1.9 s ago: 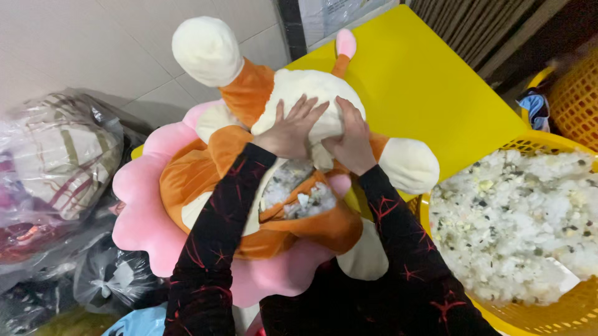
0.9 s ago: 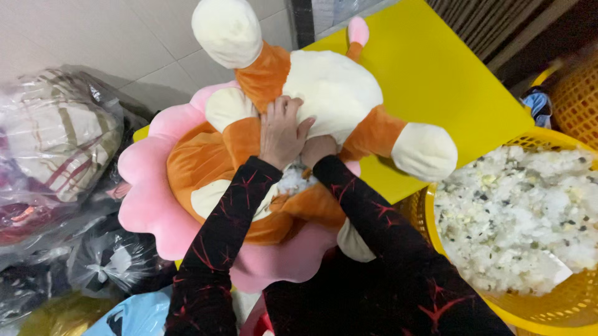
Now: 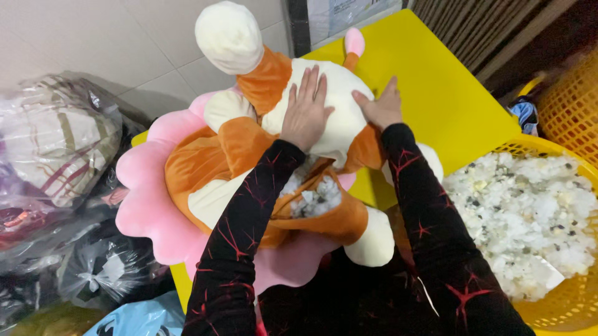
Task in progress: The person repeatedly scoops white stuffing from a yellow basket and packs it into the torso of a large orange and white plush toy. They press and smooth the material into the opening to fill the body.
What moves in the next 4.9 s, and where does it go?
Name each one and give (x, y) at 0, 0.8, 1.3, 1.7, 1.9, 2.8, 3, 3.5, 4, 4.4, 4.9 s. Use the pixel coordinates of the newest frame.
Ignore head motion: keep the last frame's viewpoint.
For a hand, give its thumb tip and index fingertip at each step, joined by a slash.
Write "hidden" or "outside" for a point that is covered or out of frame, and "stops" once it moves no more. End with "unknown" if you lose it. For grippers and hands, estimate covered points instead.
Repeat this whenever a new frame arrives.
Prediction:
orange and white plush toy with pink mane: (283, 152) (284, 152) (280, 151) (277, 152) (272, 149) (276, 142) (278, 157) (266, 149) (269, 155) stops
left hand: (334, 112)/(322, 77) (332, 136)/(297, 89) (316, 106)/(295, 73) (305, 136)/(308, 103) (294, 161)/(300, 138) (319, 133)/(318, 126) (318, 140)/(317, 136) (309, 171)/(307, 162) (310, 117)/(294, 89) (311, 141)/(290, 98) (313, 150)/(289, 104)
right hand: (354, 94)/(395, 77) (345, 118)/(373, 79) (330, 103)/(336, 77) (332, 153)/(333, 128) (313, 147)/(310, 135) (319, 138)/(319, 134) (328, 165)/(324, 166) (314, 121)/(310, 100) (302, 124)/(314, 91) (359, 99)/(364, 115) (351, 116)/(360, 91)

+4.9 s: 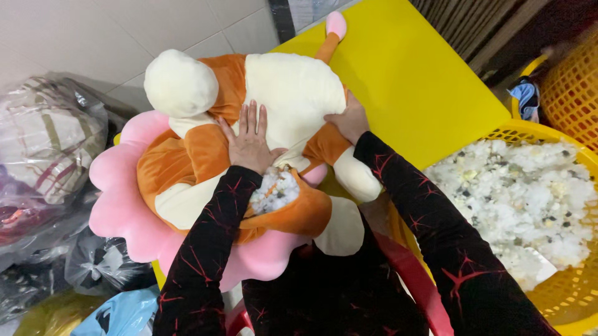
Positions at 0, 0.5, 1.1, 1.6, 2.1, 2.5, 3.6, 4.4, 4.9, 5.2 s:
orange and white plush toy with pink mane: (248, 159) (248, 157) (250, 159) (241, 161) (244, 150) (255, 148) (235, 147) (235, 147) (235, 147) (224, 150)
handful of white stuffing: hidden hidden hidden hidden hidden hidden hidden (472, 232) (383, 174) (228, 153)
left hand: (287, 152)/(261, 106) (283, 100)/(267, 104) (283, 82)/(261, 53) (267, 94)/(263, 65) (273, 114)/(265, 76) (311, 172)/(311, 160) (444, 232)/(441, 222) (469, 226)/(469, 211) (375, 182)/(371, 161) (232, 152)/(222, 137)
right hand: (326, 117)/(336, 91) (314, 93)/(315, 79) (338, 80)/(340, 72) (307, 114)/(313, 81) (350, 159)/(362, 111) (388, 148)/(395, 125) (427, 230)/(430, 213) (480, 246)/(483, 228) (470, 200)/(475, 180) (269, 167)/(283, 160)

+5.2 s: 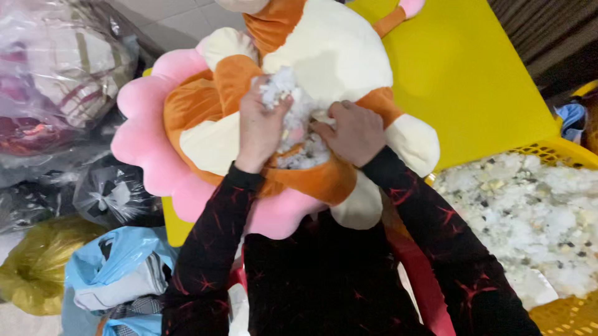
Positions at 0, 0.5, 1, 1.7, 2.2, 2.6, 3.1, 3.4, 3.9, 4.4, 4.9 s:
orange and white plush toy with pink mane: (266, 103) (267, 101) (273, 96) (273, 91) (274, 88) (274, 88) (274, 88) (274, 88) (274, 88) (274, 88) (264, 92)
handful of white stuffing: (286, 98) (295, 111) (296, 121) (296, 109) hidden hidden hidden hidden hidden hidden hidden
handful of white stuffing: hidden hidden hidden hidden hidden hidden hidden (496, 263) (521, 226) (297, 127) (271, 117)
left hand: (291, 97)/(284, 79) (290, 142)/(279, 92) (279, 133)/(282, 121) (307, 131)/(311, 122) (363, 189)/(379, 155) (463, 245)/(474, 234) (465, 250)/(473, 233) (494, 288)/(519, 235) (522, 237)/(543, 214) (310, 148)/(303, 93) (252, 141)/(245, 100)
right hand: (319, 125)/(335, 121) (318, 115)/(318, 96) (321, 123)/(329, 117) (331, 119)/(334, 125) (409, 165)/(412, 141) (446, 249)/(462, 214) (459, 261)/(463, 244) (490, 256)/(493, 238) (564, 247)/(530, 217) (313, 133)/(317, 77) (283, 154)/(273, 140)

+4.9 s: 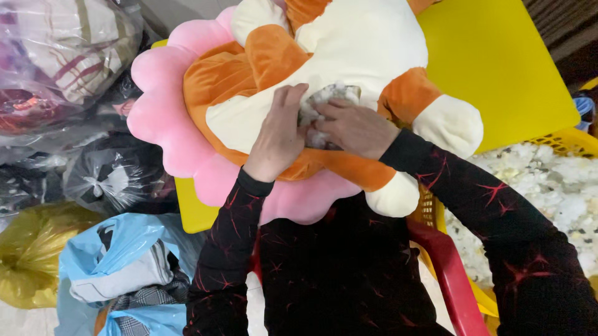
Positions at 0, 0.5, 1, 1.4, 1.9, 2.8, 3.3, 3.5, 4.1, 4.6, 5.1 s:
orange and white plush toy with pink mane: (304, 79) (301, 89) (298, 84) (309, 91) (305, 84) (301, 84) (311, 83) (299, 72) stops
handful of white stuffing: hidden hidden hidden hidden hidden hidden hidden hidden hidden (526, 220) (544, 231)
left hand: (302, 128)/(303, 83) (305, 143)/(307, 101) (339, 148)/(316, 87) (336, 161)/(319, 93) (333, 160)/(315, 92) (351, 150)/(315, 91) (352, 134)/(345, 92) (477, 186)/(491, 161) (505, 229)/(508, 212) (522, 246)/(515, 188) (525, 224)/(513, 215)
right hand: (329, 142)/(318, 128) (346, 117)/(351, 118) (361, 128)/(336, 116) (384, 126)/(383, 114) (376, 129)/(344, 107) (376, 128)/(362, 115) (412, 135)/(379, 106) (514, 186)/(504, 148) (436, 240)/(440, 225) (518, 235)/(551, 210) (534, 252)/(580, 218)

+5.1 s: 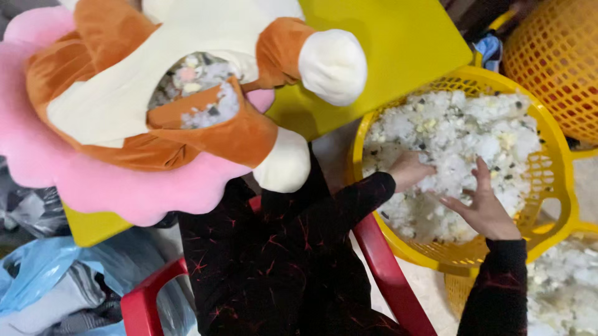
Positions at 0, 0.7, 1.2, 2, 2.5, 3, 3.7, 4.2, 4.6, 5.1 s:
orange and white plush toy with pink mane: (157, 54) (157, 54) (156, 57) (169, 61) (166, 62) (186, 68) (163, 73) (160, 79) (171, 68) (176, 62)
handful of white stuffing: (450, 175) (171, 45) (137, 80) (182, 86) (164, 84) (184, 94) hidden hidden hidden hidden
left hand: (436, 171)/(429, 165) (185, 80)/(166, 41) (135, 90)/(75, 58) (159, 88)/(157, 77) (193, 157)/(168, 94) (183, 131)/(186, 120) (152, 59)/(148, 11) (176, 98)/(180, 41) (196, 67)/outside (187, 49)/(178, 15)
right hand: (440, 198)/(476, 155) (179, 95)/(151, 2) (184, 108)/(167, 85) (199, 87)/(184, 68) (226, 101)/(186, 95) (241, 90)/(242, 86) (239, 79)/(213, 45) (250, 85)/(223, 49) (197, 78)/outside (208, 70)/outside

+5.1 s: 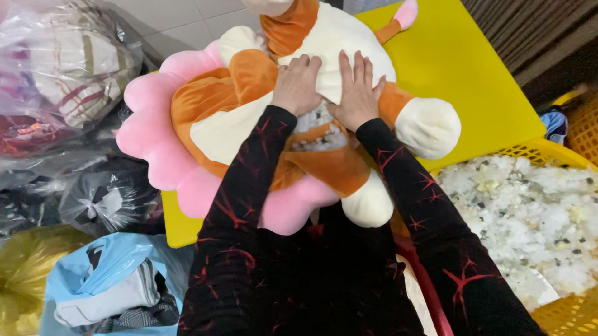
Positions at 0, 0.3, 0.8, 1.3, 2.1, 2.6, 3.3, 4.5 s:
orange and white plush toy with pink mane: (288, 98) (283, 102) (284, 103) (283, 107) (288, 106) (303, 88) stops
left hand: (316, 91)/(318, 65) (306, 138)/(312, 65) (301, 122)/(307, 72) (320, 158)/(288, 95) (308, 145)/(300, 99) (509, 246)/(522, 207) (480, 256)/(488, 229) (530, 242)/(521, 228)
right hand: (327, 110)/(345, 54) (326, 126)/(342, 62) (342, 121)/(340, 65) (362, 148)/(313, 129) (380, 122)/(353, 104) (524, 210)/(575, 177) (450, 279)/(456, 258) (549, 265)/(579, 242)

